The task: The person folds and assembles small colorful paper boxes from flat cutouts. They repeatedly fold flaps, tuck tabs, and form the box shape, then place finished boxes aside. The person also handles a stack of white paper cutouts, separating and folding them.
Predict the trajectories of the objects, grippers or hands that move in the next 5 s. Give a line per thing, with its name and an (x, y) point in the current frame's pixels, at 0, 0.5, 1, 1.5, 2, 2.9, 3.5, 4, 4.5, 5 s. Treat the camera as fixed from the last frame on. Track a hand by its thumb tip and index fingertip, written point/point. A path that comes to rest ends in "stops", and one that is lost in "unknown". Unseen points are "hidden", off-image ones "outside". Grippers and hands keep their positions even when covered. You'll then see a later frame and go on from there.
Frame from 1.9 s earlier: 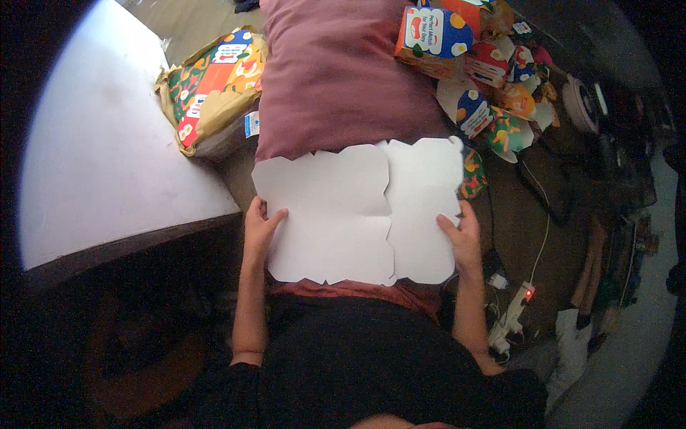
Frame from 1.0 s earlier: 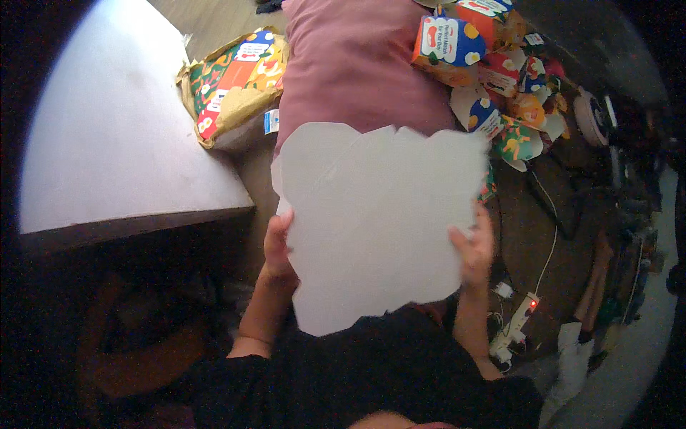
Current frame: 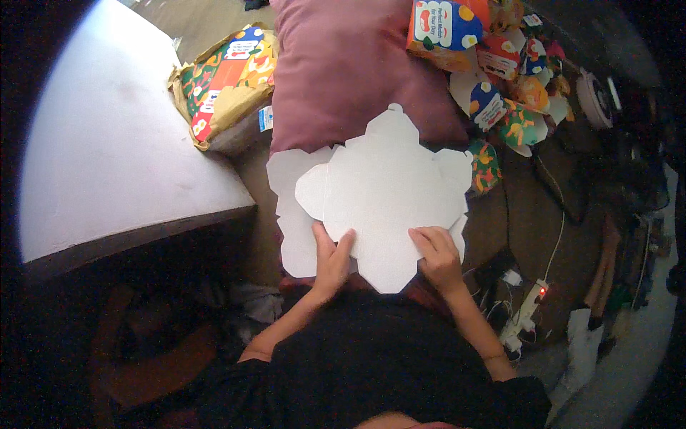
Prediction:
bunch of white-backed printed box cutouts: (384, 201) (385, 196) (379, 186) (403, 208) (381, 218) (382, 203) (430, 216) (393, 226) (392, 211) (389, 208)
left hand: (352, 236)/(329, 210) (332, 230)/(339, 218) (347, 211)/(338, 200) (379, 233)/(370, 248) (320, 235)/(326, 229) (351, 224)/(338, 213) (388, 259)/(398, 281) (337, 254)/(343, 246) (346, 245)/(348, 233) (354, 234)/(342, 225)
right hand: (423, 249)/(412, 230) (424, 234)/(415, 219) (403, 216)/(409, 202) (417, 266)/(407, 233) (435, 258)/(416, 236) (418, 232)/(425, 224) (439, 285)/(430, 256) (439, 275)/(423, 256) (439, 256)/(434, 245) (421, 238)/(424, 230)

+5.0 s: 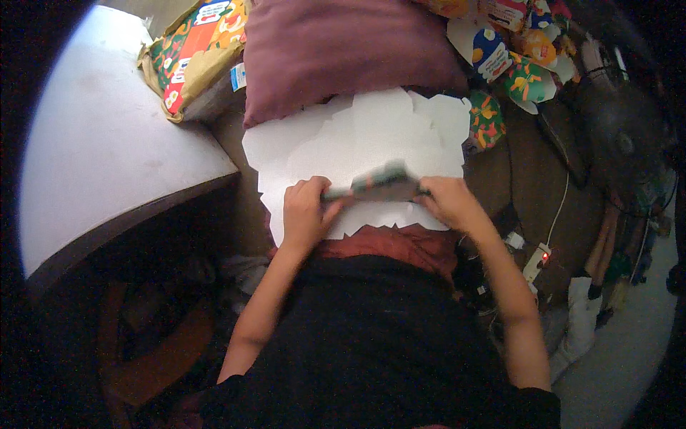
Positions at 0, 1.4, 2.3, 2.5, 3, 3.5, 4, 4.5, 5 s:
bunch of white-backed printed box cutouts: (381, 166) (385, 164) (380, 175) (377, 175) (371, 157) (369, 148) (372, 160) (411, 177) (402, 176)
left hand: (342, 196)/(328, 187) (350, 177)/(337, 145) (311, 174)/(304, 164) (311, 203)/(306, 184) (312, 199)/(314, 187) (328, 173)/(315, 165) (338, 181)/(322, 168) (372, 186)/(362, 168) (348, 212)/(350, 200)
right hand: (418, 199)/(421, 190) (404, 209)/(407, 195) (432, 217)/(424, 196) (428, 214)/(421, 196) (419, 199)/(416, 184) (401, 175)/(411, 170) (397, 196)/(397, 187) (399, 225)/(391, 207) (448, 224)/(438, 201)

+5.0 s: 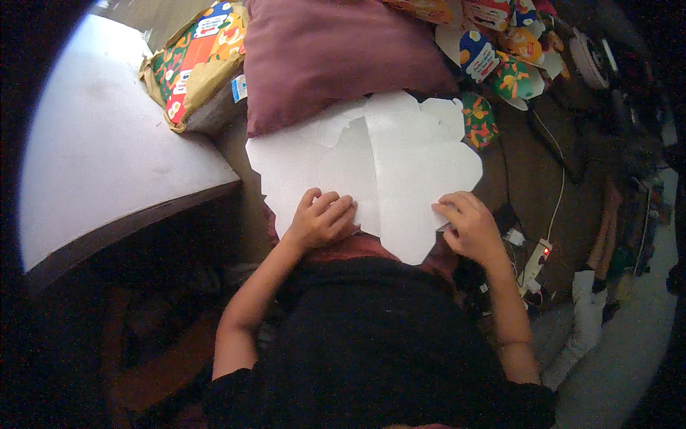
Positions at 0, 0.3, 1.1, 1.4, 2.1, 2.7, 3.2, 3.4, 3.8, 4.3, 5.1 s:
bunch of white-backed printed box cutouts: (401, 180) (395, 170) (449, 201) (459, 180) (407, 191) (413, 195) (403, 233) (398, 214) (377, 176) (377, 206) (362, 215)
left hand: (350, 218)/(351, 206) (351, 209)/(349, 199) (356, 166)/(321, 104) (375, 101)/(380, 48) (332, 187)/(314, 145) (329, 142)/(312, 105) (282, 213)/(240, 173) (283, 204)/(252, 171) (267, 174)/(242, 143) (219, 245)/(241, 235) (269, 213)/(246, 178)
right hand: (448, 224)/(437, 202) (443, 211)/(440, 196) (520, 196)/(519, 192) (527, 184)/(520, 167) (502, 188)/(493, 171) (514, 205)/(514, 192) (499, 251)/(484, 206) (541, 204)/(489, 189) (526, 157)/(478, 155) (520, 182)/(477, 193) (469, 112)/(454, 144)

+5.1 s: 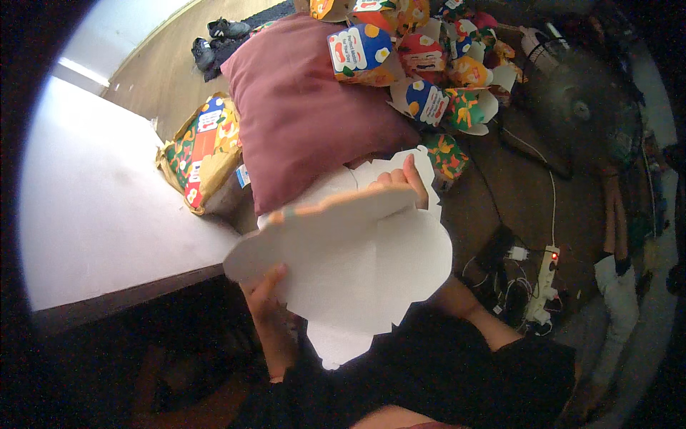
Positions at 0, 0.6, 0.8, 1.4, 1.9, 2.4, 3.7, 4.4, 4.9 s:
bunch of white-backed printed box cutouts: (348, 263) (351, 241) (357, 253) (371, 253) (389, 258) (386, 269) (385, 258) (382, 272) (389, 260)
left hand: (279, 272)/(258, 248) (287, 247)/(274, 228) (291, 253)/(280, 237) (301, 263)/(277, 239) (306, 280)/(277, 253) (296, 287)/(278, 269) (339, 226)/(335, 191) (345, 238)/(343, 210) (339, 219)/(340, 197)
right hand: (417, 158)/(407, 190) (460, 167)/(416, 184) (463, 163)/(421, 180) (488, 162)/(440, 178) (492, 179)/(457, 210) (500, 186)/(465, 225) (417, 129)/(396, 183) (396, 172)/(378, 184) (402, 194)/(395, 183)

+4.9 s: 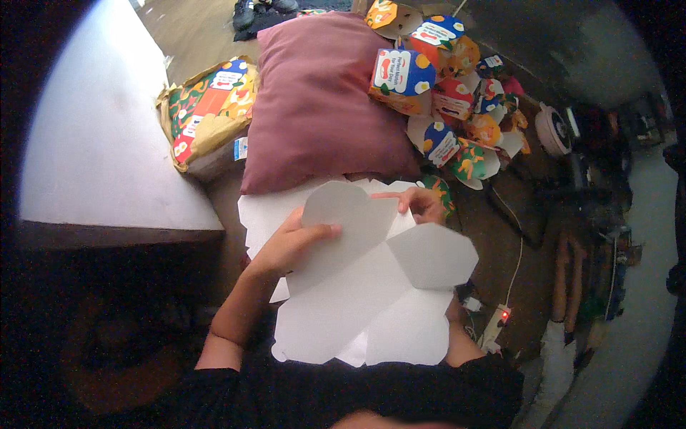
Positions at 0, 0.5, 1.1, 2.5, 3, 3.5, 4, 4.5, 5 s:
bunch of white-backed printed box cutouts: (370, 279) (372, 280) (366, 284) (363, 326) (367, 339) (370, 321) (373, 324) (366, 312) (362, 282)
left hand: (338, 226)/(340, 205) (314, 256)/(347, 201) (281, 260)/(311, 222) (253, 323)/(306, 282) (255, 330)/(324, 313) (332, 295)/(335, 235) (330, 292)/(347, 244) (329, 283)/(336, 187) (323, 215)/(322, 179)
right hand: (398, 221)/(393, 209) (413, 222)/(415, 211) (471, 224)/(456, 191) (445, 290)/(439, 280) (457, 288)/(445, 287) (462, 283)/(448, 276) (450, 242)/(428, 273) (478, 233)/(455, 279) (478, 198)/(433, 215)

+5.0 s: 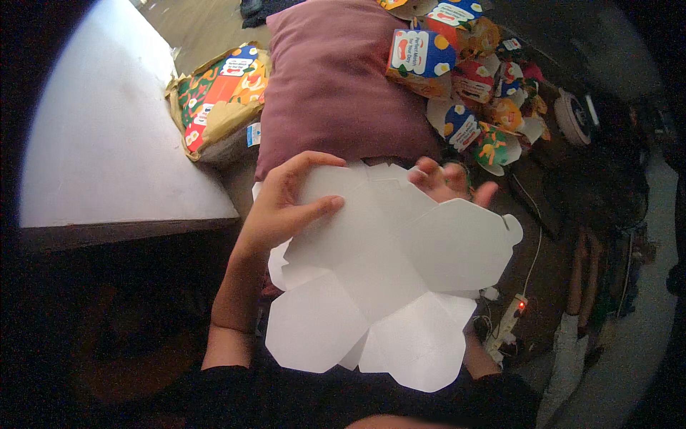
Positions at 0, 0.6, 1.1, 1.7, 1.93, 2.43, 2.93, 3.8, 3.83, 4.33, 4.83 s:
bunch of white-backed printed box cutouts: (381, 273) (393, 274) (394, 279) (389, 280) (392, 278) (380, 280) (348, 213) (352, 223) stops
left hand: (341, 203)/(338, 165) (351, 215)/(352, 193) (348, 224)/(354, 189) (327, 215)/(336, 206) (342, 207)/(348, 197) (347, 222)/(362, 199) (268, 185)/(264, 170) (294, 219)/(278, 195) stops
right hand: (503, 187)/(457, 205) (463, 169)/(432, 204) (432, 165)/(412, 195) (432, 197)/(420, 202) (444, 209)/(432, 207) (409, 222)/(413, 197) (433, 209)/(419, 182) (444, 167)/(430, 167) (437, 165)/(423, 165) (436, 149)/(424, 152) (441, 159)/(429, 163)

